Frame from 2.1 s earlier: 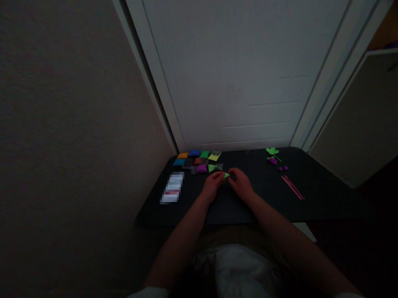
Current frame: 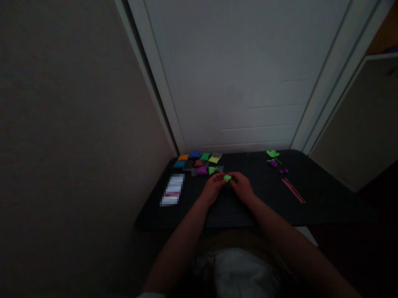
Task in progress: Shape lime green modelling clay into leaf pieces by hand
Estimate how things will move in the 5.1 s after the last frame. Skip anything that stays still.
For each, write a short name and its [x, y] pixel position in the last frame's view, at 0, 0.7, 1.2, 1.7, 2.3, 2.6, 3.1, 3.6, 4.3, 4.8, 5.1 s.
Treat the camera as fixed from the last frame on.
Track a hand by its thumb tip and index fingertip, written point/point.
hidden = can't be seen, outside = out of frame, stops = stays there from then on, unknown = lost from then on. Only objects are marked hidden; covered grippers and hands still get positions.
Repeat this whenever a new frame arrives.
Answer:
lime green clay lump: [227, 178] [226, 180] [226, 179] [224, 180] [223, 180] [224, 179] [233, 166] [232, 171] stops
bag of yellow clay: [215, 158] [215, 158] [215, 158] [215, 158] [215, 158] [215, 158] [215, 158] [215, 158] [218, 155] [217, 169] [223, 175]
left hand: [225, 181]/[225, 174] [224, 179]/[224, 175] [222, 178]/[224, 174] [222, 181]/[224, 176] [223, 181]/[224, 178] [222, 181]/[224, 179] [214, 168]/[213, 166] [208, 151]/[208, 150] [223, 157]/[219, 151] [217, 173]/[217, 165] [221, 181]/[222, 171]
right hand: [231, 180]/[228, 175] [231, 181]/[225, 176] [230, 181]/[226, 178] [227, 183]/[224, 178] [227, 181]/[224, 178] [227, 181]/[223, 177] [237, 171]/[235, 168] [238, 174]/[236, 171] [240, 169]/[239, 170] [241, 168]/[239, 169] [229, 171]/[227, 174]

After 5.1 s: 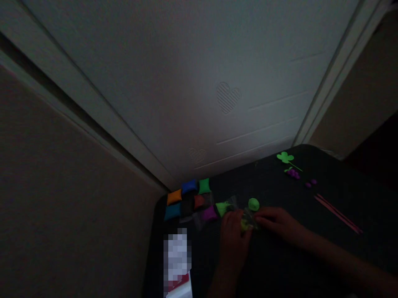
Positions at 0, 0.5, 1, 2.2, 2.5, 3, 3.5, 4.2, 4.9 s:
bag of yellow clay: [248, 221] [252, 223] [254, 223] [256, 233] [255, 224] [254, 219] [254, 221] [258, 230] [260, 229]
left hand: [246, 231]/[243, 213] [252, 233]/[245, 212] [256, 233]/[253, 219] [261, 232]/[255, 235] [254, 227]/[250, 223] [254, 225]/[256, 228] [249, 222]/[253, 231] [250, 227]/[253, 228] [257, 228]/[255, 222]
right hand: [260, 220]/[254, 221] [262, 220]/[261, 226] [266, 219]/[265, 224] [265, 225]/[264, 230] [267, 217]/[265, 222] [270, 213]/[267, 217] [268, 215]/[266, 220] [268, 220]/[264, 221] [266, 222]/[265, 226]

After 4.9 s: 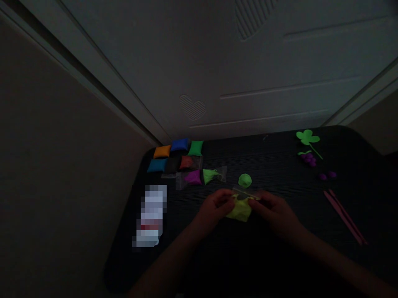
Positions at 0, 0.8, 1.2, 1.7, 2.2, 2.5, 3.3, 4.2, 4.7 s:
lime green clay lump: [245, 180] [245, 180] [245, 181] [248, 181] [245, 181] [240, 183] [242, 184] [241, 186] [240, 187]
bag of yellow clay: [241, 207] [239, 210] [222, 194] [228, 167] stops
bag of lime green clay: [212, 175] [212, 175] [211, 171] [210, 154] stops
left hand: [237, 206]/[238, 199] [238, 207]/[239, 205] [221, 189]/[222, 189] [227, 164]/[224, 163] [243, 186]/[246, 176] [236, 185]/[236, 177] [238, 190]/[241, 180] [236, 191]/[238, 181] [237, 192]/[239, 183]
right hand: [250, 203]/[247, 206] [246, 212]/[244, 207] [252, 190]/[250, 175] [252, 183]/[250, 175] [253, 179]/[245, 174] [244, 190]/[240, 178] [248, 189]/[245, 183] [245, 192]/[242, 186] [246, 191]/[242, 187]

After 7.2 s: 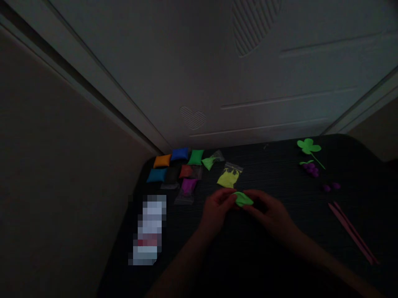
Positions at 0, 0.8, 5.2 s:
left hand: [236, 197]/[236, 191] [244, 204]/[241, 189] unknown
right hand: [248, 207]/[243, 194] [247, 210]/[239, 197] [222, 251]/[219, 213]

